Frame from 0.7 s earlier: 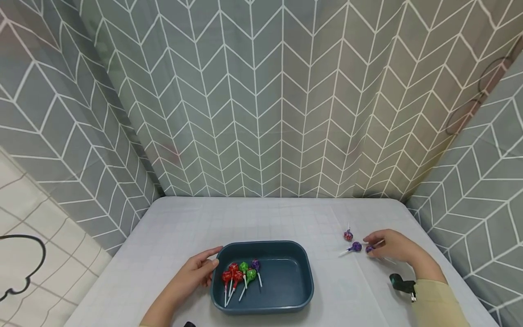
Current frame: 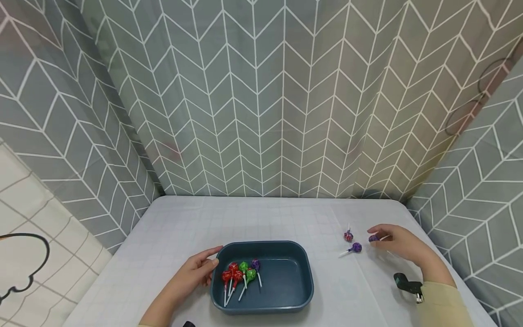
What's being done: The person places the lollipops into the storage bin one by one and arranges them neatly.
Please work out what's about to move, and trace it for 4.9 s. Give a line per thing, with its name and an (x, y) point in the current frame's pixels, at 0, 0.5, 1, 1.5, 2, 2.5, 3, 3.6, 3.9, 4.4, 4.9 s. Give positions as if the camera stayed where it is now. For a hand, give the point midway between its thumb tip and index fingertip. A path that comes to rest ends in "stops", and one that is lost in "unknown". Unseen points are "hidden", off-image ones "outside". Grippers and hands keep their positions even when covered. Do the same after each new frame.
purple lollipop: (374, 239) (366, 229) (356, 228) (347, 231) (337, 231) (324, 237) (303, 241) (278, 256) (272, 259) (265, 268) (263, 270)
right hand: (370, 241) (363, 231) (353, 231) (344, 231) (335, 232) (322, 238) (301, 243) (275, 259) (268, 264) (262, 273) (261, 275)

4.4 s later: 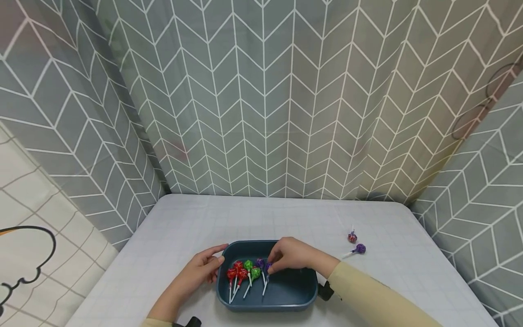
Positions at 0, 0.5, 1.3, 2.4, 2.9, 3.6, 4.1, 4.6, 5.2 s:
purple lollipop: (360, 249) (360, 249) (360, 249) (360, 249) (360, 249) (360, 249) (360, 247) (361, 247) (362, 239)
right hand: (267, 272) (265, 274) (267, 266) (321, 239) (352, 236) (361, 245) (359, 250) (360, 250) (358, 242)

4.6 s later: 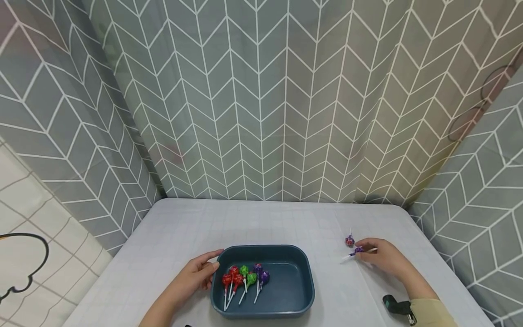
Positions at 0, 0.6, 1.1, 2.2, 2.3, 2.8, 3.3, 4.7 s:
purple lollipop: (358, 251) (358, 242) (354, 237) (331, 241) (327, 242) (300, 245) (279, 259) (272, 268)
right hand: (357, 253) (354, 245) (352, 237) (330, 243) (326, 244) (298, 247) (276, 263) (268, 273)

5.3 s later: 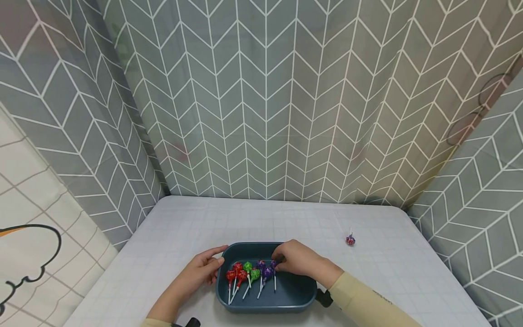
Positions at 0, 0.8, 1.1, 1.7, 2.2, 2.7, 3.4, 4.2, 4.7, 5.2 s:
purple lollipop with a pink label: (350, 240) (350, 240) (350, 240) (350, 240) (350, 240) (351, 238) (350, 241) (351, 239) (344, 234) (340, 232)
right hand: (272, 269) (277, 257) (292, 246) (332, 233) (353, 232) (350, 242) (351, 245) (348, 243) (340, 237) (337, 234)

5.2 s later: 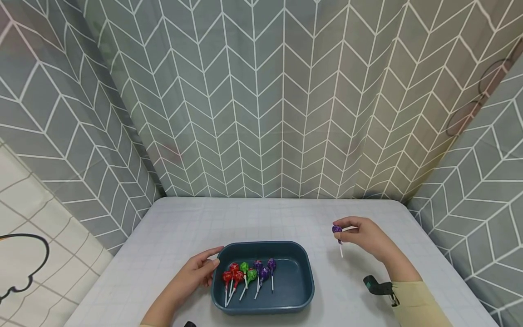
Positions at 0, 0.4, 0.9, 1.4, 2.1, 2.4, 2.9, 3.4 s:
purple lollipop with a pink label: (337, 231) (332, 231) (320, 234) (303, 244) (283, 262) (279, 267) (279, 271) (275, 275)
right hand: (334, 232) (330, 234) (317, 236) (300, 246) (279, 267) (276, 271) (274, 278) (273, 281)

